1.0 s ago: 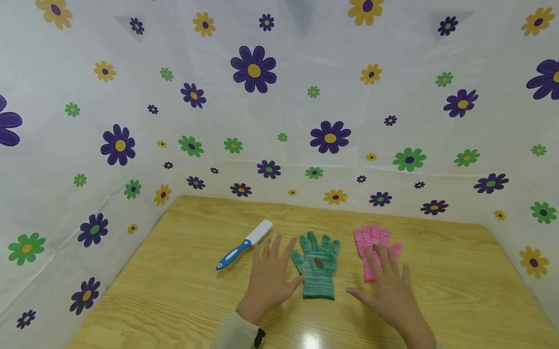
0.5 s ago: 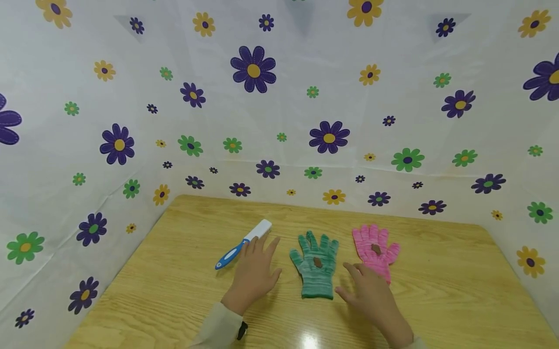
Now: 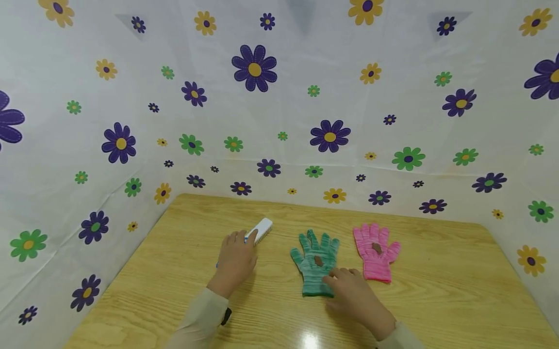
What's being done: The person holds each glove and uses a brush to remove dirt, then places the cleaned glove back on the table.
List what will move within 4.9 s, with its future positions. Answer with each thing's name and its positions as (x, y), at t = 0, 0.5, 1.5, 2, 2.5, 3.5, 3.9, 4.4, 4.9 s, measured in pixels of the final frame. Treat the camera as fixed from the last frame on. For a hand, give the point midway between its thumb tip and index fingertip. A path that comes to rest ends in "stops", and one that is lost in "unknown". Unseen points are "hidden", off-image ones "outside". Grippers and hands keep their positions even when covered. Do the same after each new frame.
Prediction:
blue and white brush: (246, 240) (248, 241) (245, 242) (246, 242) (247, 240) (282, 247) (283, 250) (287, 253) (296, 266)
green knit glove: (317, 265) (316, 264) (317, 266) (320, 275) (320, 275) (322, 279) (323, 280) stops
brown piece of dirt: (319, 261) (319, 261) (320, 264) (323, 272) (326, 275) stops
left hand: (250, 239) (242, 238) (237, 243) (237, 242) (236, 240) (268, 244) (269, 248) (273, 251) (282, 263)
right hand: (313, 285) (307, 286) (313, 284) (319, 295) (317, 296) (323, 300) stops

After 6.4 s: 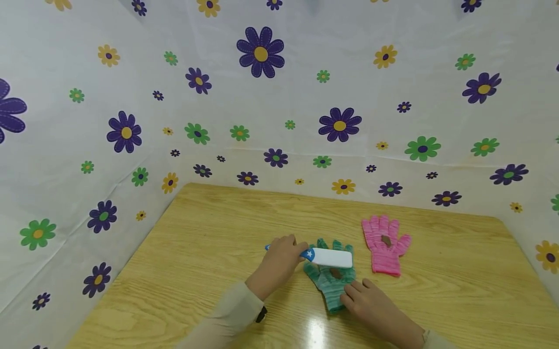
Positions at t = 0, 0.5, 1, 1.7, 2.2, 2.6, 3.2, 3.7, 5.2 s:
blue and white brush: (311, 255) (311, 264) (301, 251) (310, 260) (297, 251) (308, 255) (301, 256) (309, 267) (296, 250)
left hand: (296, 251) (297, 256) (288, 245) (296, 255) (285, 246) (294, 252) (290, 251) (297, 260) (284, 246)

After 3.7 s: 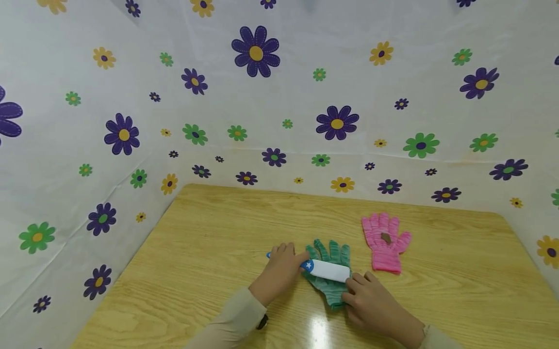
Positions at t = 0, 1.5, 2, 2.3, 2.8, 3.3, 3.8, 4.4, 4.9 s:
blue and white brush: (309, 266) (295, 249) (302, 250) (299, 252) (295, 251) (296, 248) (289, 240) (285, 246) (275, 242)
left hand: (296, 259) (284, 245) (290, 248) (288, 249) (282, 247) (283, 243) (276, 236) (274, 240) (265, 239)

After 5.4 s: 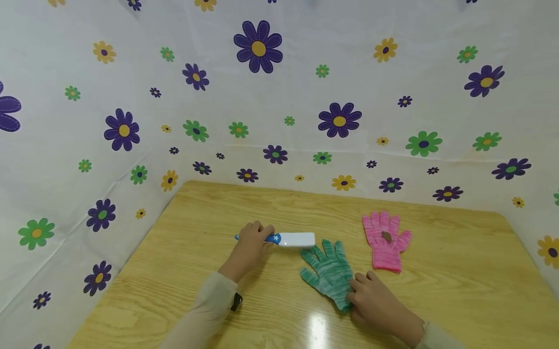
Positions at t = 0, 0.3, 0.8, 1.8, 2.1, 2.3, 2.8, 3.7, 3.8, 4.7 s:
blue and white brush: (276, 238) (278, 241) (267, 233) (260, 233) (263, 234) (271, 235) (280, 241) (269, 232) (267, 231) (281, 235)
green knit glove: (330, 273) (331, 272) (331, 273) (332, 272) (331, 273) (332, 275) (332, 270) (335, 239) (338, 242) (337, 274)
brown piece of dirt: hidden hidden (297, 242) (284, 220) stops
left hand: (266, 235) (268, 237) (257, 232) (251, 232) (254, 233) (261, 234) (268, 239) (259, 232) (257, 231) (269, 234)
right hand: (341, 297) (340, 296) (341, 298) (342, 298) (340, 299) (340, 300) (313, 301) (338, 233) (346, 238) (336, 294)

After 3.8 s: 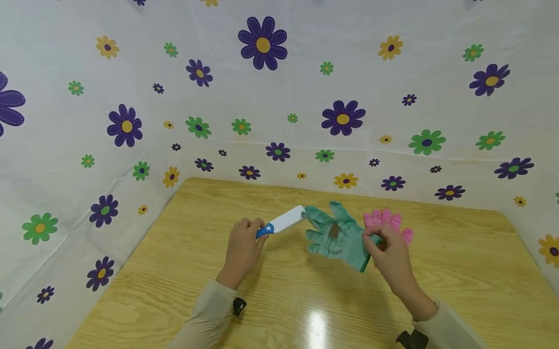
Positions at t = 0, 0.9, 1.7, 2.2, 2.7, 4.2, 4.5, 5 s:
blue and white brush: (269, 228) (283, 232) (292, 241) (293, 241) (297, 246) (288, 240) (300, 255) (292, 246)
green knit glove: (341, 239) (338, 271) (327, 269) (327, 266) (330, 272) stops
left hand: (259, 228) (271, 231) (279, 239) (280, 239) (283, 243) (278, 241) (287, 251) (281, 245)
right hand: (348, 236) (338, 291) (324, 288) (324, 284) (328, 289) (333, 283) (332, 283) (337, 285)

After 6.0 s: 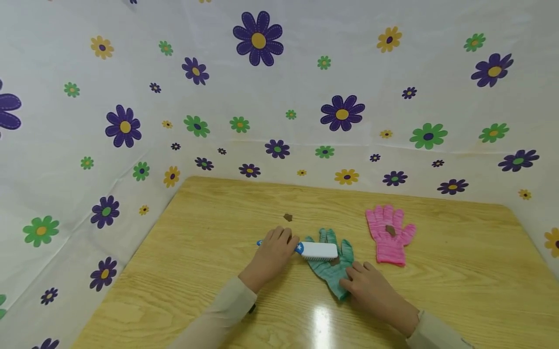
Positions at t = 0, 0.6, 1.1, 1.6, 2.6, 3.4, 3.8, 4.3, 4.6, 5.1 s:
blue and white brush: (300, 248) (301, 250) (307, 254) (290, 242) (296, 247) (303, 246) (305, 246) (303, 248) (297, 237) (308, 251)
left hand: (285, 241) (290, 240) (294, 247) (279, 239) (288, 244) (300, 243) (303, 241) (301, 242) (297, 233) (304, 245)

